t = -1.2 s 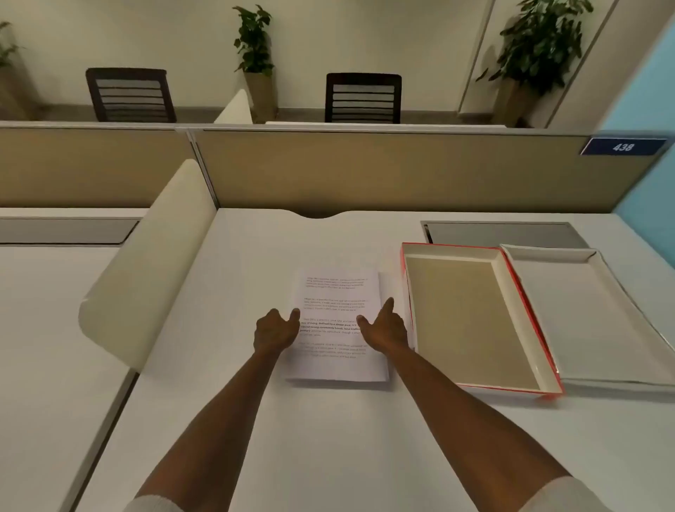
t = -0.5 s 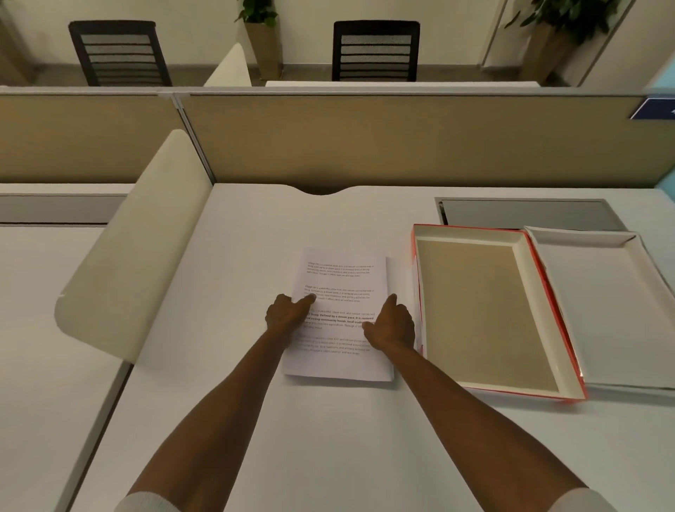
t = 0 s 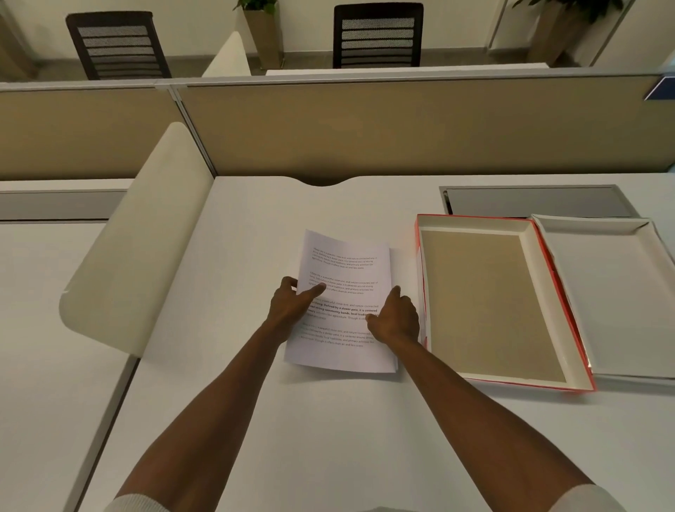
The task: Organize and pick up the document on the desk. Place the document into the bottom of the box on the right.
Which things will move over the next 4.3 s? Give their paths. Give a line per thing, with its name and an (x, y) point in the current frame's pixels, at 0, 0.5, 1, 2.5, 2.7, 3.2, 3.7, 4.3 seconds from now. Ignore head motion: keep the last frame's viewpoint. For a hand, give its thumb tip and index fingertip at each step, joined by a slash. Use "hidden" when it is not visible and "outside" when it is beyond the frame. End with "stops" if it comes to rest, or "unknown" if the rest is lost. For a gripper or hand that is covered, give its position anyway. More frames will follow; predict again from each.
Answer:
stack of printed white paper: (344, 302) (345, 301) (346, 291) (377, 310) (444, 311) outside outside outside
left hand: (323, 284)/(305, 287) (329, 271)/(323, 279) (317, 277)/(320, 275) (343, 300)/(338, 270) (404, 280)/(395, 254) (597, 268)/(587, 256) (624, 286)/(607, 258) (628, 304)/(589, 253)
right hand: (366, 317)/(399, 287) (366, 317)/(395, 296) (369, 280)/(393, 277) (416, 312)/(438, 293) (477, 305)/(502, 288) (671, 285)/outside (673, 280)/outside (661, 283)/(669, 278)

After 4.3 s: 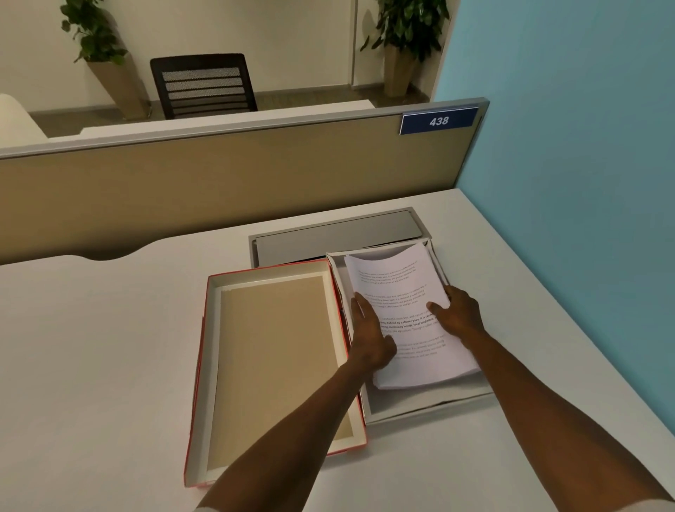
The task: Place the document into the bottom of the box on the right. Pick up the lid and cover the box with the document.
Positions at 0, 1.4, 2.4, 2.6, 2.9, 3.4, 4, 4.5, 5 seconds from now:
stack of printed white paper: (408, 315) (398, 341) (398, 341) (398, 341) (398, 341) (398, 341) hidden hidden hidden
orange-edged box lid: (274, 364) (274, 364) (250, 384) (268, 374) (290, 354) (333, 326) (377, 306) (413, 312) (412, 320)
left hand: (396, 336)/(358, 290) (227, 393)/(194, 358) (207, 386)/(188, 352) (239, 382)/(211, 333) (225, 366)/(225, 325) (280, 355)/(301, 368) (312, 346)/(332, 345) (346, 341)/(343, 323) (359, 345)/(343, 326)
right hand: (426, 304)/(438, 295) (307, 405)/(321, 371) (233, 341)/(253, 311) (228, 304)/(256, 279) (263, 294)/(270, 281) (361, 274)/(351, 264) (453, 266)/(447, 257) (483, 299)/(473, 286) (478, 327)/(480, 308)

